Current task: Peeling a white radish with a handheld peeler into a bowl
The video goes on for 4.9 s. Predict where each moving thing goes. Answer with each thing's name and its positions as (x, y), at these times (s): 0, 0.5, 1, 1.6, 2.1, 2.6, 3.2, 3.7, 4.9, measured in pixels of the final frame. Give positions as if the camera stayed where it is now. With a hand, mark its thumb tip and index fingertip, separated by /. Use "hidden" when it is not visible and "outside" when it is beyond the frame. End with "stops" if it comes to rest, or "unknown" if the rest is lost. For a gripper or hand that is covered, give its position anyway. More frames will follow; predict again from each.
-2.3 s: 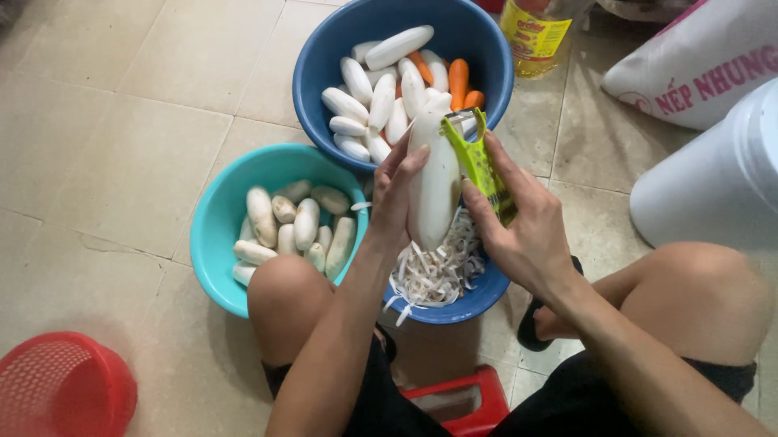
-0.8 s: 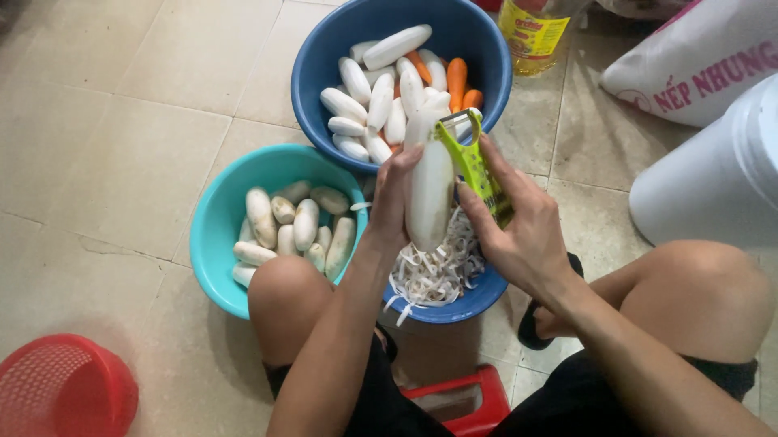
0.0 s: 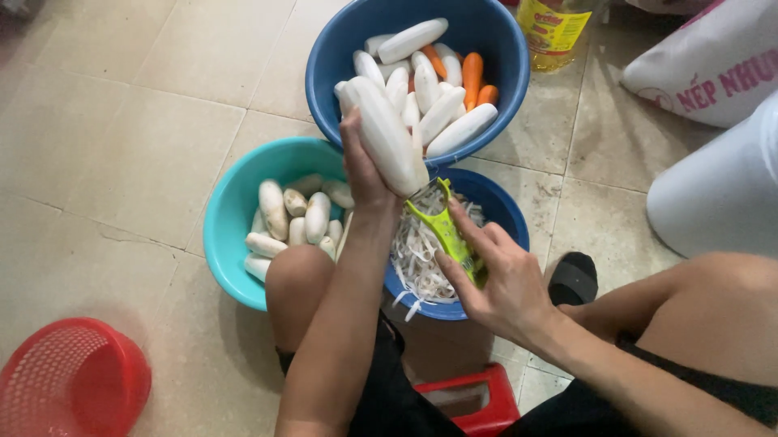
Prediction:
large white radish: (384, 136) (416, 153) (449, 174) (391, 134) (410, 151) (446, 172) (412, 145) (398, 139) (440, 164)
green handheld peeler: (446, 228) (467, 188) (497, 152) (447, 225) (460, 198) (494, 154) (455, 204) (463, 207) (487, 175)
left hand: (356, 102)/(375, 100) (390, 115)/(421, 111) (444, 140)/(444, 113) (367, 110)/(377, 103) (384, 116)/(414, 110) (439, 137)/(442, 111) (392, 112)/(397, 98) (370, 103)/(396, 101) (437, 138)/(425, 103)
right hand: (440, 261)/(449, 206) (457, 211)/(469, 154) (480, 183)/(503, 121) (441, 257)/(450, 200) (454, 224)/(464, 171) (478, 186)/(501, 123) (450, 234)/(462, 178) (457, 232)/(463, 177) (476, 202)/(491, 146)

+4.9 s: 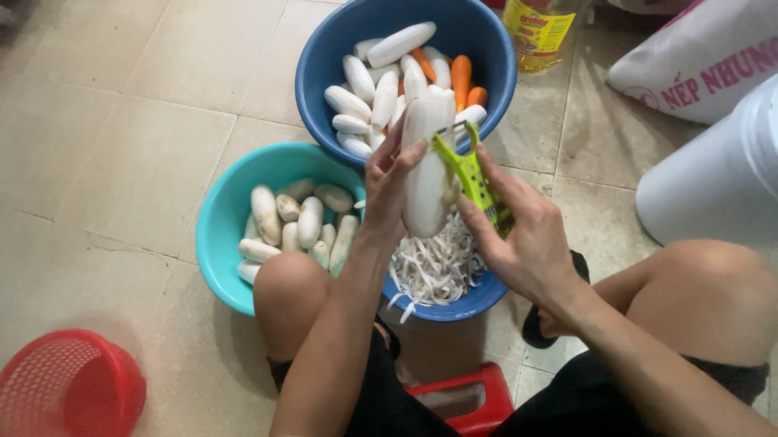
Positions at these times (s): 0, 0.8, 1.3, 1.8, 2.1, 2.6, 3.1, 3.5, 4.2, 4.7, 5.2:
large white radish: (427, 166) (401, 154) (432, 176) (423, 168) (430, 175) (432, 175) (432, 175) (383, 138) (421, 167) (437, 179) (373, 141)
green handheld peeler: (472, 176) (459, 189) (481, 160) (471, 173) (480, 160) (480, 161) (485, 160) (440, 221) (467, 178) (484, 159) (441, 247)
left hand: (422, 141)/(410, 106) (382, 121)/(399, 108) (427, 152)/(431, 127) (419, 142)/(422, 117) (432, 152)/(431, 122) (433, 151)/(432, 122) (433, 159)/(439, 125) (361, 114)/(381, 95) (409, 140)/(408, 114) (435, 154)/(429, 118) (341, 111)/(367, 104)
right hand: (462, 203)/(475, 147) (452, 214)/(465, 163) (465, 195)/(486, 127) (462, 200)/(473, 143) (469, 192)/(486, 133) (467, 192)/(485, 133) (477, 191)/(493, 133) (436, 253)/(448, 190) (461, 208)/(475, 147) (472, 188)/(488, 127) (435, 274)/(440, 223)

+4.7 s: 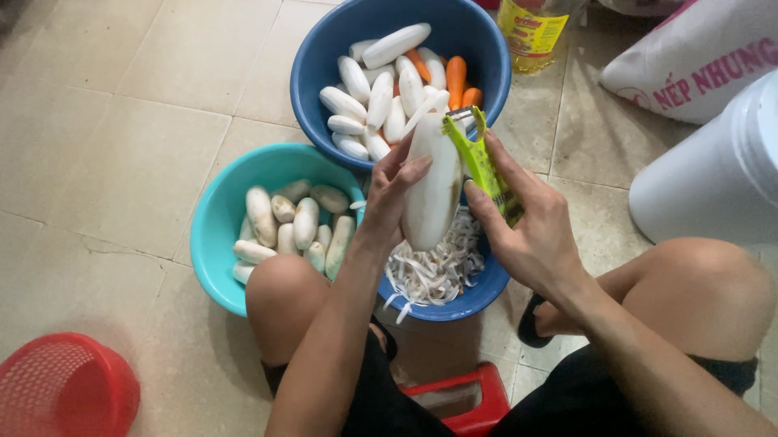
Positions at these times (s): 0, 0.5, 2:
large white radish: (432, 180) (368, 143) (332, 95)
green handheld peeler: (478, 160) (436, 248) (460, 223)
left hand: (429, 156)/(424, 120) (336, 112)/(361, 105) (364, 223)/(347, 202)
right hand: (466, 189)/(481, 129) (430, 275)/(435, 224) (455, 242)/(460, 205)

